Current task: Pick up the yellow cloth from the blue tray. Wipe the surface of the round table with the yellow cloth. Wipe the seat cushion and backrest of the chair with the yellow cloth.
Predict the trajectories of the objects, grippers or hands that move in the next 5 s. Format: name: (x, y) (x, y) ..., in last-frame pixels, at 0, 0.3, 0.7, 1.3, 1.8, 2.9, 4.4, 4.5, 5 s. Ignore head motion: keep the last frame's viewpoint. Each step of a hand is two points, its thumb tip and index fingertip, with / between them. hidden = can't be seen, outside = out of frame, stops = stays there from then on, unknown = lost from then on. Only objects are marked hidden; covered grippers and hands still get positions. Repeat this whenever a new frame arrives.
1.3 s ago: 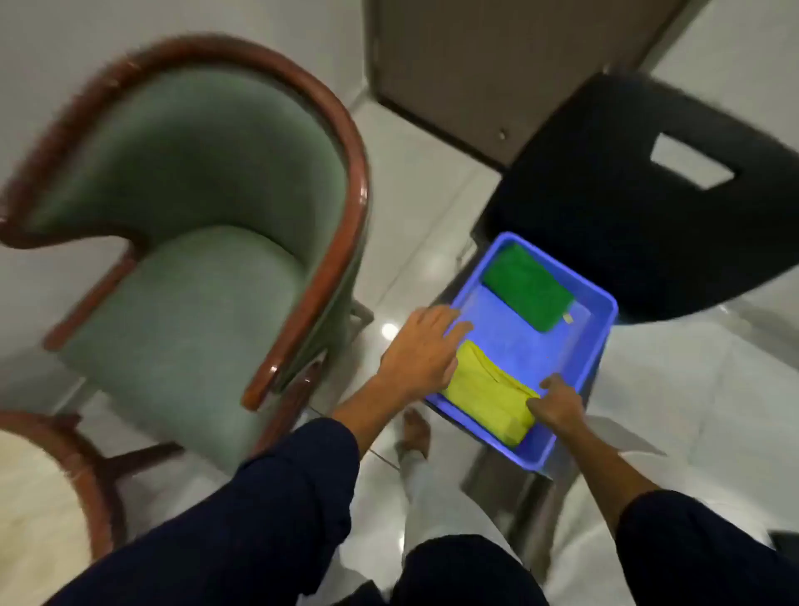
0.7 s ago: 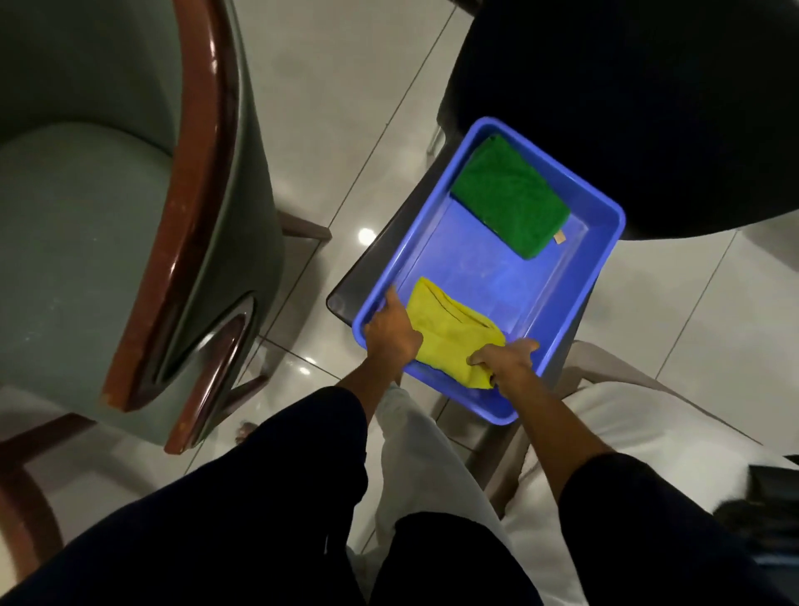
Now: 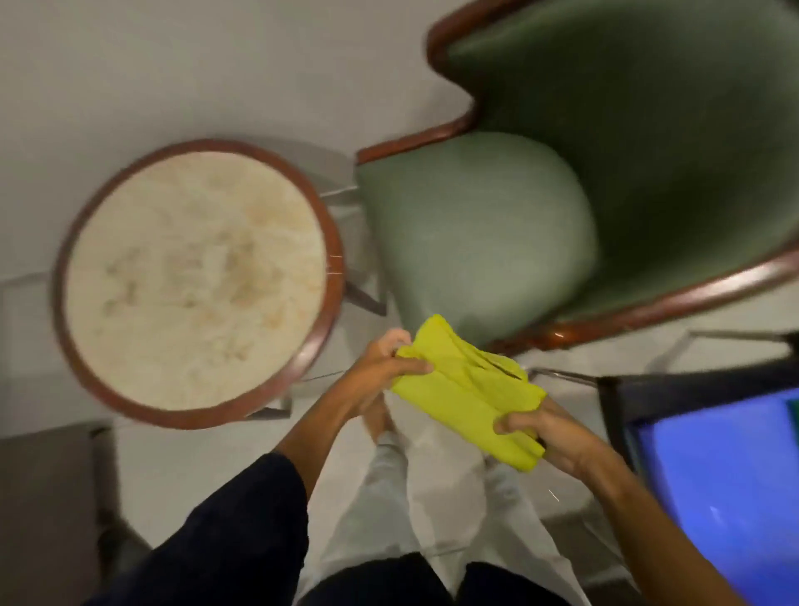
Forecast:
yellow cloth: (468, 392) (326, 316) (330, 303) (319, 203) (281, 285) (487, 260) (431, 282) (425, 286) (549, 222)
left hand: (434, 372)/(423, 350) (295, 337)/(275, 323) (248, 283)/(228, 267) (248, 283)/(228, 267) (233, 279)/(223, 272) (426, 235)/(421, 212) (350, 227)/(341, 207) (382, 231)/(382, 213) (518, 234)/(506, 226)
right hand: (492, 433)/(477, 378) (351, 303)/(366, 283) (309, 274)/(351, 266) (267, 193)/(296, 171) (296, 268)/(304, 255) (487, 246)/(516, 238) (404, 287)/(411, 262) (448, 290)/(465, 274) (579, 214)/(596, 202)

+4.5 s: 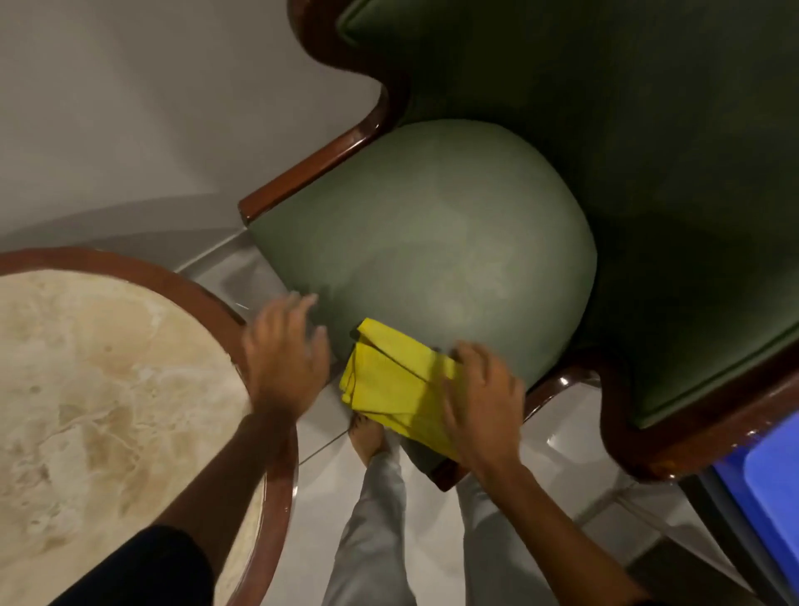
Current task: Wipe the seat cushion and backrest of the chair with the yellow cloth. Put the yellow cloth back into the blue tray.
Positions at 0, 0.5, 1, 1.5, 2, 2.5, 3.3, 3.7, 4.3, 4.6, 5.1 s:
yellow cloth: (406, 385) (586, 281) outside outside outside outside outside outside outside outside hidden
left hand: (315, 328)/(304, 298) (537, 307)/(512, 298) outside outside outside outside outside outside outside/(721, 297) unknown
right hand: (439, 382)/(453, 349) (639, 269)/(663, 244) outside outside outside outside (728, 50)/outside outside outside outside outside

